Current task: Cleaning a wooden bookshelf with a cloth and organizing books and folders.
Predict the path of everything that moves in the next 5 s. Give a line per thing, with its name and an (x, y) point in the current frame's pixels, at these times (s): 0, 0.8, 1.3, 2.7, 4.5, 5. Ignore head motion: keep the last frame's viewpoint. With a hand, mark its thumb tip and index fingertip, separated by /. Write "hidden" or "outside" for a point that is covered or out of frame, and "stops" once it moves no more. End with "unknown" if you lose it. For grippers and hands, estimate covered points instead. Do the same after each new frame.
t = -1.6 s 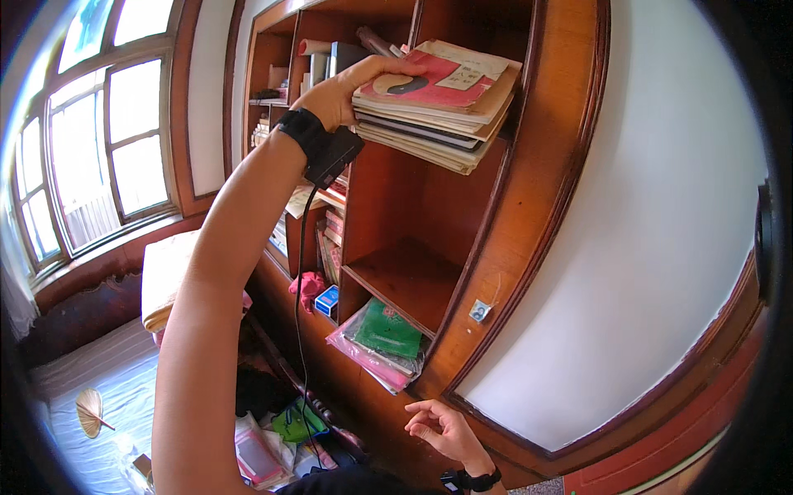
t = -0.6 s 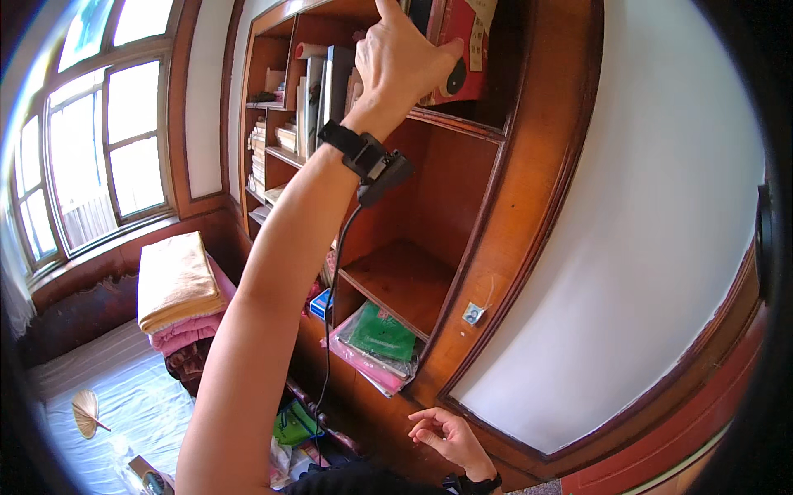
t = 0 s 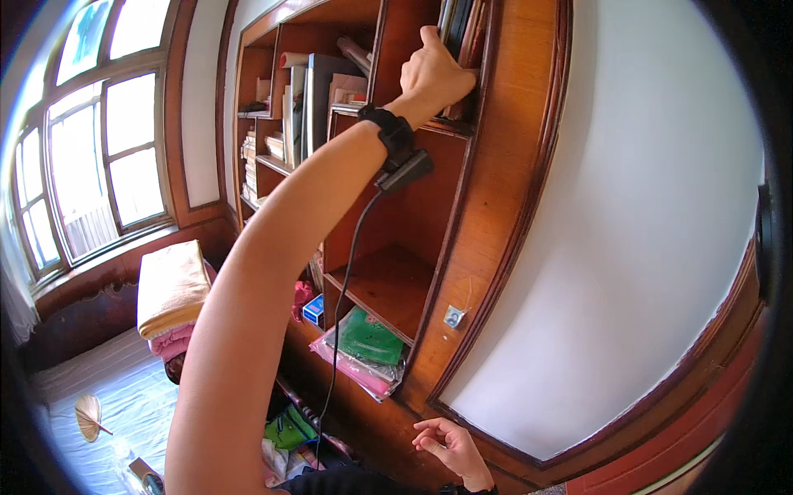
stack of notebooks with red cover: (461, 56) (465, 55) (467, 66) (500, 72) hidden hidden
left hand: (468, 77)/(431, 37) (466, 115)/(443, 38) (469, 105)/(447, 40) (492, 96)/(493, 90) (138, 272)/(136, 267) (133, 407)/(138, 396)
right hand: (420, 440)/(418, 428) (455, 387)/(453, 384) (449, 381)/(448, 384) (454, 386)/(452, 387) (403, 433)/(392, 425) (348, 427)/(346, 424)

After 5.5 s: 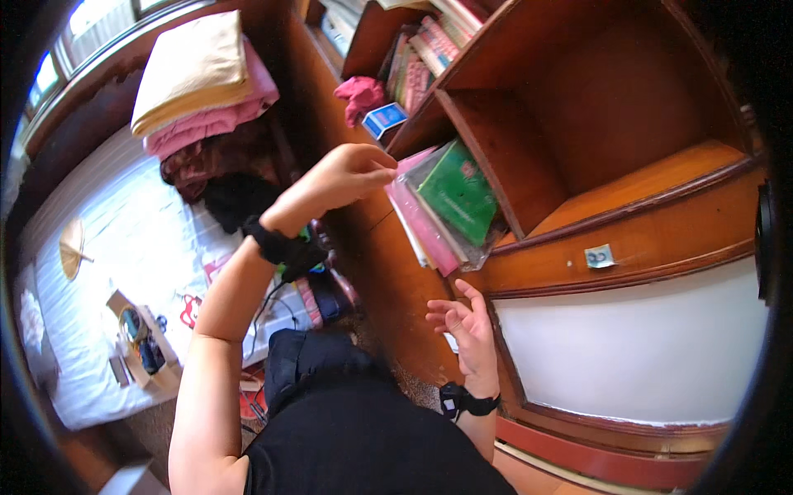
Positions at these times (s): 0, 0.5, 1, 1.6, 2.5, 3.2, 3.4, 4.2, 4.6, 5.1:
green book in clear plastic bag: (458, 196) (462, 195) (457, 196) (451, 203) (458, 209) (459, 180) (456, 178) (456, 182) (440, 192) (444, 196)
black notebook: hidden hidden hidden hidden (431, 162) hidden hidden (401, 161) (331, 124) (427, 207)
left hand: (394, 175)/(391, 170) (421, 195)/(410, 159) (408, 194)/(406, 175) (415, 176)/(403, 169) (439, 227)/(418, 206) (450, 166)/(449, 175) (439, 169)/(441, 177) (396, 135)/(402, 152) (302, 127)/(314, 131) (401, 208)/(385, 180)
right hand: (451, 312)/(460, 282) (463, 274)/(477, 258) (474, 265)/(468, 265) (478, 268)/(469, 274) (471, 283)/(461, 270) (524, 262)/(495, 273) (520, 244)/(472, 247) (489, 225)/(477, 221) (467, 240)/(458, 230) (447, 279)/(454, 253)

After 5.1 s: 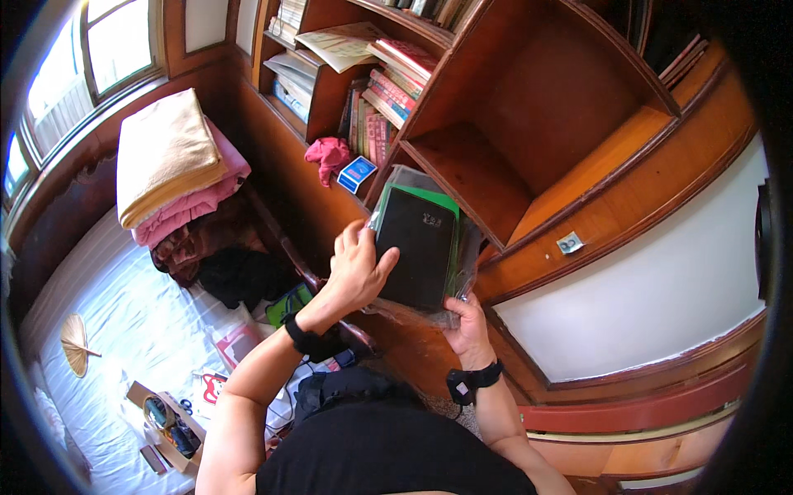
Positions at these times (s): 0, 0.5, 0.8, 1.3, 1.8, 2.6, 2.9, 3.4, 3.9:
green book in clear plastic bag: (428, 235) (407, 271) (407, 259) (409, 245) (376, 243) (367, 275) (355, 278) (296, 299) (325, 275)
black notebook: (415, 247) (399, 303) (404, 315) (422, 315) (416, 308) (409, 336) (392, 336) (341, 330) (358, 315)
left hand: (394, 254)/(372, 233) (381, 305)/(389, 299) (390, 324)/(396, 308) (406, 335)/(407, 303) (394, 342)/(381, 288) (403, 364)/(377, 314) (381, 357)/(359, 313) (239, 384)/(247, 384) (228, 378)/(235, 380)
right hand: (447, 302)/(447, 279) (450, 336)/(442, 311) (459, 346)/(452, 313) (488, 342)/(477, 302) (495, 327)/(484, 285) (481, 338)/(453, 302) (440, 343)/(420, 309) (379, 335)/(362, 316) (390, 329)/(384, 303)

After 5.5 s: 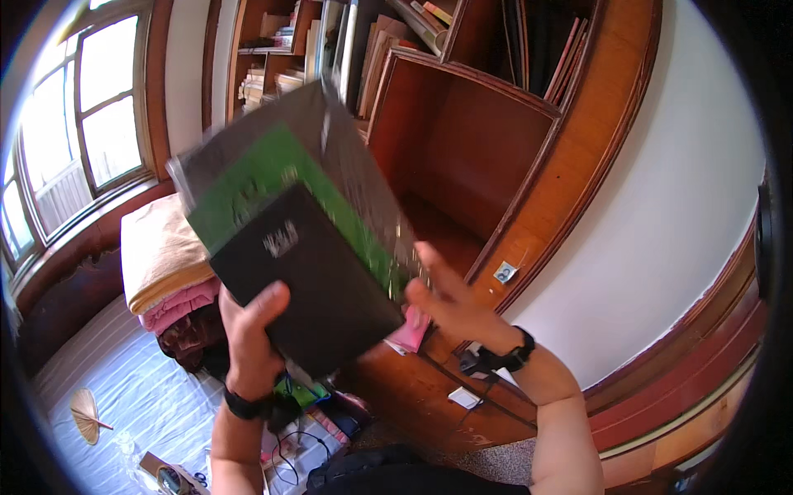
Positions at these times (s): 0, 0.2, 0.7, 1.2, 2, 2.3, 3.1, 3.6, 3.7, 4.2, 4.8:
stack of notebooks with red cover: (545, 52) (545, 52) (545, 52) (545, 52) (550, 21) (563, 28) (539, 27) stops
green book in clear plastic bag: (291, 186) (259, 33) hidden hidden outside outside outside outside outside outside (332, 12)
black notebook: (306, 280) (200, 117) hidden hidden outside outside (566, 8) outside outside outside outside
left hand: (279, 286)/(269, 246) (176, 171)/(167, 137) unknown
right hand: (400, 289)/(398, 252) (494, 254)/(470, 227) (690, 194)/(679, 196) (543, 58)/(538, 54) (520, 81)/(520, 79) (522, 72)/(519, 75) (495, 75)/(511, 35) (461, 71)/(489, 38) (463, 73)/(486, 29) (486, 43)/(501, 36) (479, 37)/(501, 56)

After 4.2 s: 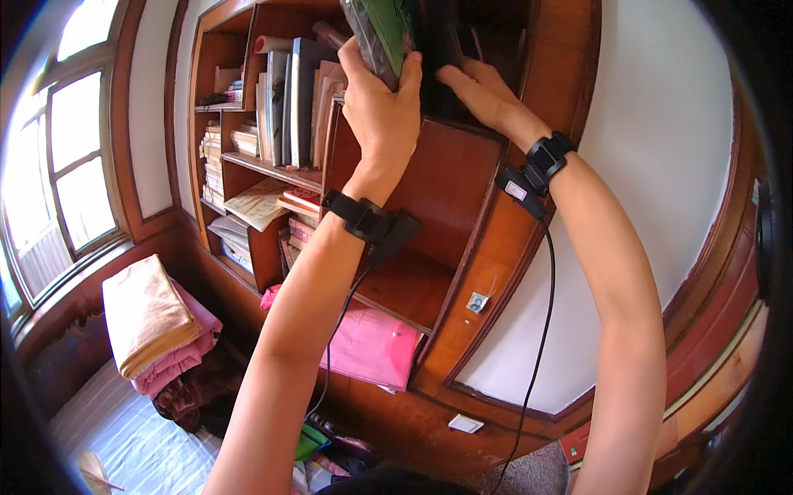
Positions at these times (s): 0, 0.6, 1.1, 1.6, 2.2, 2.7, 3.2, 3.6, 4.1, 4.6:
green book in clear plastic bag: (382, 35) (268, 74) (225, 121) (202, 145) (190, 164) (210, 180) (273, 214) (322, 207) (370, 207) (449, 178)
black notebook: (441, 43) (406, 53) (436, 46) (463, 54) (438, 55) (462, 57) stops
left hand: (415, 52)/(365, 39) (283, 95)/(260, 86) (234, 144)/(220, 139) (197, 174)/(187, 168) (195, 199)/(188, 191) (211, 214)/(205, 205) (250, 229)/(258, 215) (265, 215)/(290, 207) (305, 201)/(330, 199) (394, 165)/(421, 175)
right hand: (429, 77)/(445, 65) (422, 71)/(447, 86) (459, 70)/(479, 64) (478, 73)/(500, 58) (468, 66)/(465, 65) (451, 46)/(460, 47) (399, 52)/(426, 52) (413, 187)/(407, 186) (427, 266)/(409, 219) (527, 218)/(515, 190)

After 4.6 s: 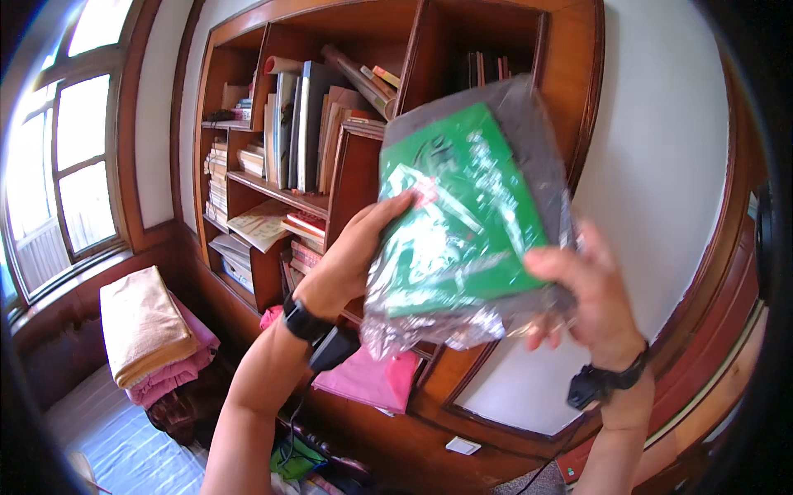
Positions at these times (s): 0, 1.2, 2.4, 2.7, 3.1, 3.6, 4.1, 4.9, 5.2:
green book in clear plastic bag: (461, 213) (427, 64) (420, 91) (421, 92) (419, 91) (426, 79) (428, 111) hidden hidden
left hand: (407, 197)/(431, 206) (429, 90)/(401, 59) (404, 92)/(374, 77) (423, 104)/(380, 78) (421, 118)/(395, 104) (422, 113)/(425, 98) (406, 176)/(427, 144) unknown
right hand: (536, 255)/(523, 225) (622, 104)/(582, 99) (633, 193)/(595, 176) (618, 203)/(582, 182) (610, 235)/(583, 208) (598, 271)/(575, 231) (569, 408)/(544, 392) (472, 478)/outside (399, 464)/(385, 473)

